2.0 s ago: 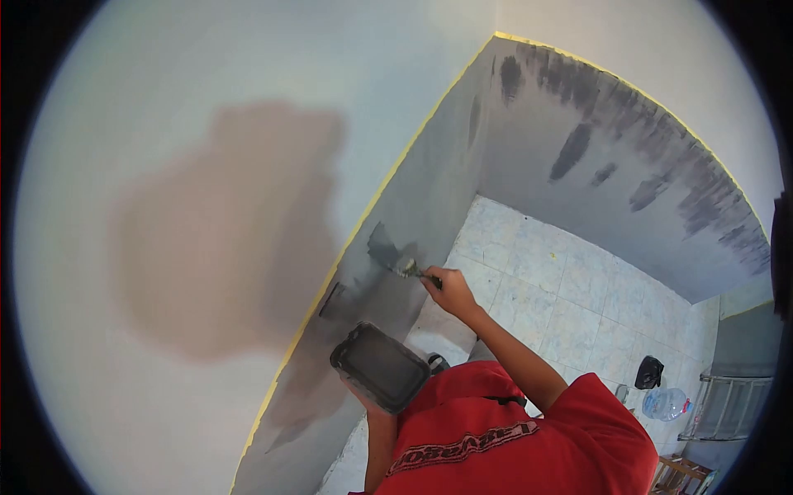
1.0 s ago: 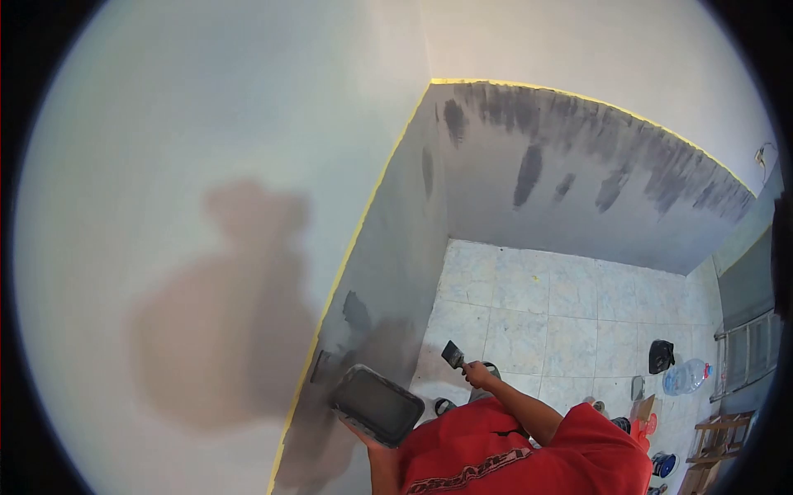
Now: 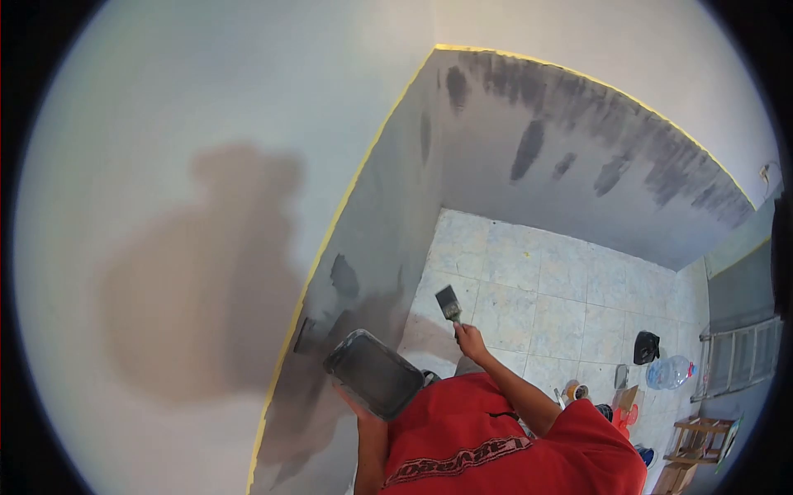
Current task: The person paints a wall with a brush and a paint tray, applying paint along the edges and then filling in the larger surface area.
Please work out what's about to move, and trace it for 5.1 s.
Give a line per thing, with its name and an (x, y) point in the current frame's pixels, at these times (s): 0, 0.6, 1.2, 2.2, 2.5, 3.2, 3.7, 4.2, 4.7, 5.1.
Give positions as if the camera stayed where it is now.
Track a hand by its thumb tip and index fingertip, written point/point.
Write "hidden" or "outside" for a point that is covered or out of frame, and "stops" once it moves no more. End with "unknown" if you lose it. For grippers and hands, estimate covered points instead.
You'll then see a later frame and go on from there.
paintbrush with green handle: (452, 312) (376, 301) (379, 276) (401, 325) (460, 338) (486, 331) (487, 314) (477, 284) (462, 244) (469, 275)
black rectangular paint tray: (374, 374) (371, 389) (370, 394) (369, 394) (370, 390) (376, 330) (386, 310) (398, 316) (396, 314) (435, 301)
left hand: (336, 372)/(351, 358) (332, 390)/(347, 368) (334, 393)/(347, 371) (333, 393)/(343, 375) (329, 392)/(345, 372) (319, 333)/(356, 300) (333, 321)/(362, 284) (349, 335)/(359, 302) (354, 337)/(359, 309) (392, 318)/(402, 283)
right hand: (454, 325)/(456, 335) (387, 307)/(396, 309) (392, 289)/(396, 293) (406, 326)/(419, 330) (461, 348)/(467, 355) (490, 333)/(486, 342) (487, 320)/(485, 332) (481, 288)/(482, 302) (483, 251)/(478, 260) (503, 275)/(486, 259)

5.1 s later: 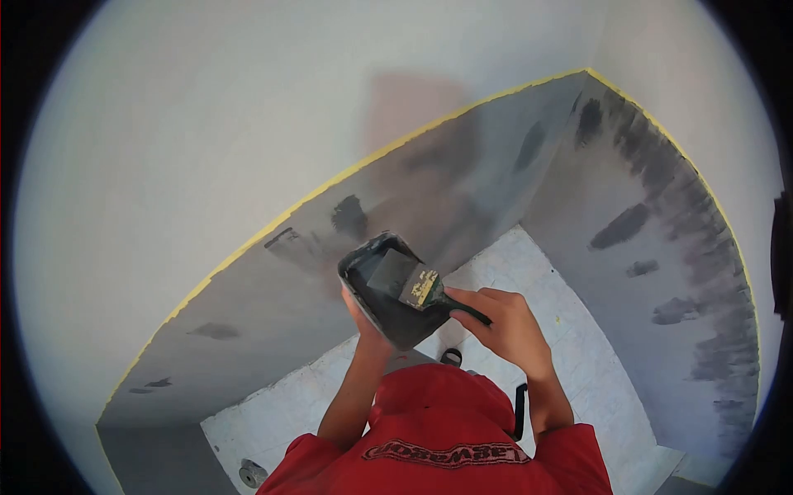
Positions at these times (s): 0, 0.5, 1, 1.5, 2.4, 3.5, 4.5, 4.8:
paintbrush with green handle: (425, 291) (421, 284) (411, 274) (414, 277) (427, 194) (422, 193) (413, 197) (425, 203)
black rectangular paint tray: (394, 291) (407, 290) (409, 286) (412, 291) (368, 315) stops
left hand: (347, 276)/(378, 254) (355, 284)/(392, 258) (357, 281)/(396, 253) (362, 285)/(400, 259) (323, 313)/(347, 288) (328, 314)/(354, 292) stops
right hand: (459, 317)/(452, 289) (449, 309)/(445, 285) (437, 299)/(433, 277) (436, 299)/(434, 281) (445, 214)/(439, 230) (440, 211)/(432, 227) (428, 211)/(422, 230) (439, 215)/(436, 234)

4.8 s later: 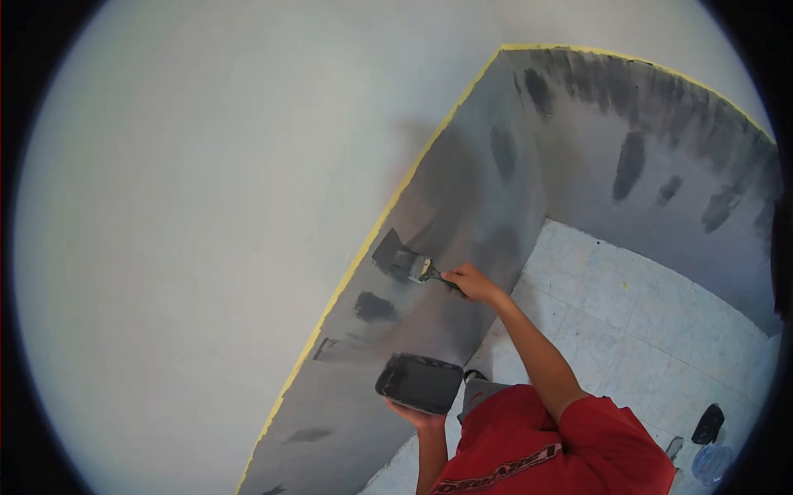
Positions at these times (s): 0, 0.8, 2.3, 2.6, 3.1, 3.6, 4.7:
paintbrush with green handle: (424, 269) (441, 280) (449, 285) (425, 259) (416, 368) (414, 371) (428, 267)
right hand: (441, 272)/(448, 289) (451, 279)/(461, 293) (454, 283)/(465, 294) (442, 266)/(452, 284) (442, 361)/(436, 348) (444, 369)/(434, 359) (448, 279)/(452, 276)

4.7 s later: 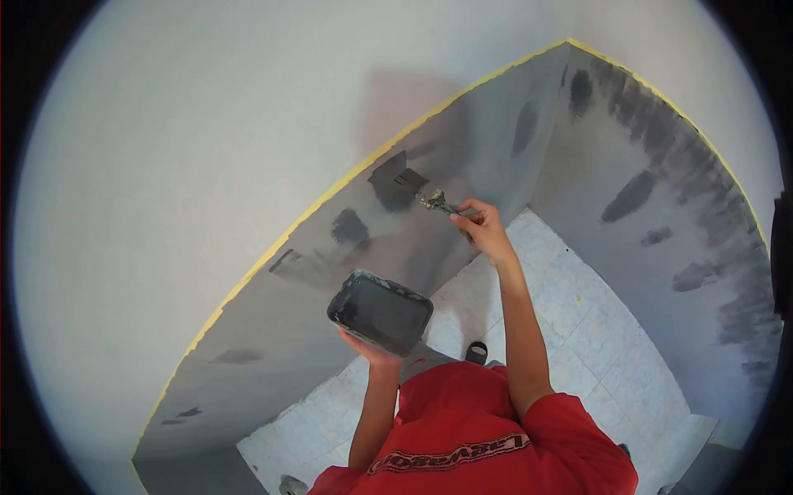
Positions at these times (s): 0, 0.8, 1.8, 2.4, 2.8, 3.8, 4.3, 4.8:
paintbrush with green handle: (434, 198) (429, 202) (447, 252) (433, 211) (433, 227) (423, 234) (517, 326) (521, 361)
black rectangular paint tray: (380, 313) (377, 315) (377, 322) (373, 324) (368, 326) (367, 331) (349, 334) (396, 329)
left hand: (338, 321)/(360, 290) (337, 322)/(358, 295) (339, 327)/(359, 302) (336, 329)/(356, 304) (333, 332)/(350, 307) (332, 339)/(351, 313) (310, 343)/(327, 314) (355, 327)/(385, 300)
right hand: (451, 217)/(455, 215) (442, 219)/(448, 219) (449, 257)/(454, 255) (449, 224)/(453, 225) (444, 238)/(450, 241) (433, 245)/(441, 249) (512, 333)/(519, 343) (513, 370)/(520, 367)

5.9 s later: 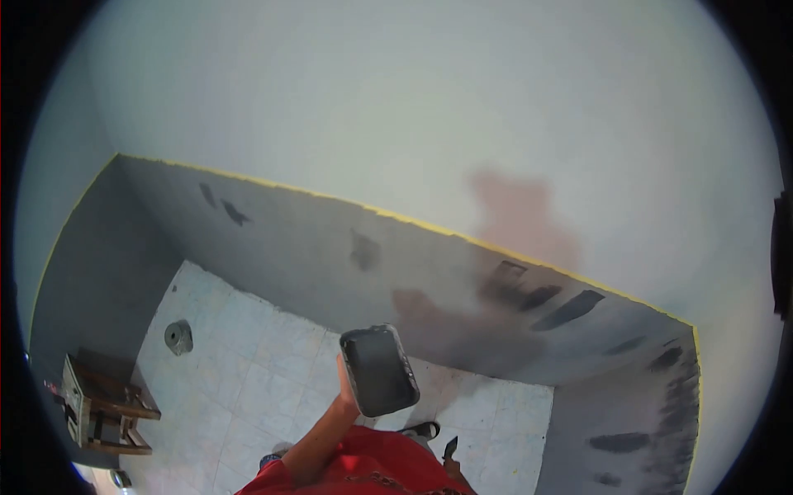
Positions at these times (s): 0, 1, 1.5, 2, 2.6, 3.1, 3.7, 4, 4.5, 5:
paintbrush with green handle: (450, 450) (365, 263) (373, 286) (357, 263) (366, 242) (365, 239) (370, 244) (374, 248) (364, 239) (357, 231)
black rectangular paint tray: (379, 370) (262, 353) (288, 287) (289, 267) (285, 274) stops
left hand: (355, 344)/(385, 343) (255, 340)/(269, 329) (286, 273)/(309, 273) (297, 249)/(316, 268) (295, 250)/(311, 267) (296, 249)/(313, 267) (292, 250)/(309, 267) stops
right hand: (438, 453)/(441, 461) (364, 288)/(360, 295) (363, 297)/(369, 303) (344, 277)/(354, 273) (351, 263)/(361, 255) (352, 261)/(359, 260) (355, 263)/(365, 260) (355, 264)/(367, 265) (346, 253)/(355, 255) (338, 246)/(349, 246)

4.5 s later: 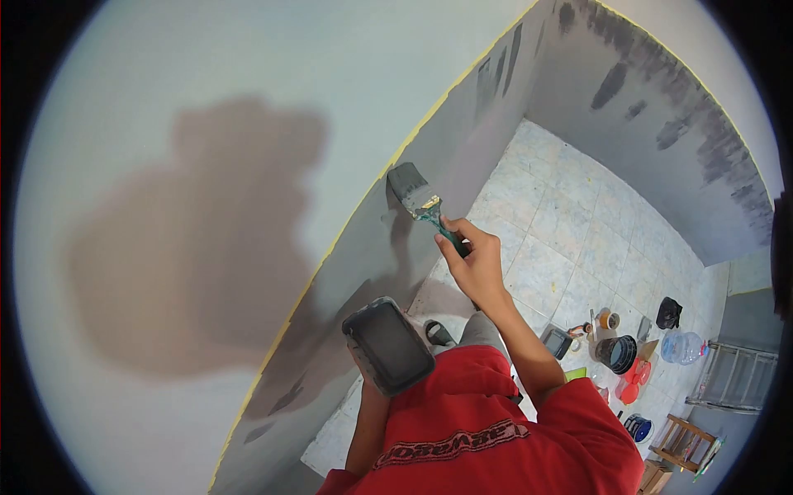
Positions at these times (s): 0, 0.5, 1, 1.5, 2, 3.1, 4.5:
paintbrush with green handle: (425, 205) (421, 209) (419, 231) (426, 212) (431, 195) (428, 195) (423, 209)
right hand: (441, 236)/(444, 224) (439, 242)/(441, 226) (450, 262)/(445, 244) (455, 244)/(452, 226) (458, 221)/(457, 206) (448, 216)/(454, 216) (451, 231)/(455, 233)

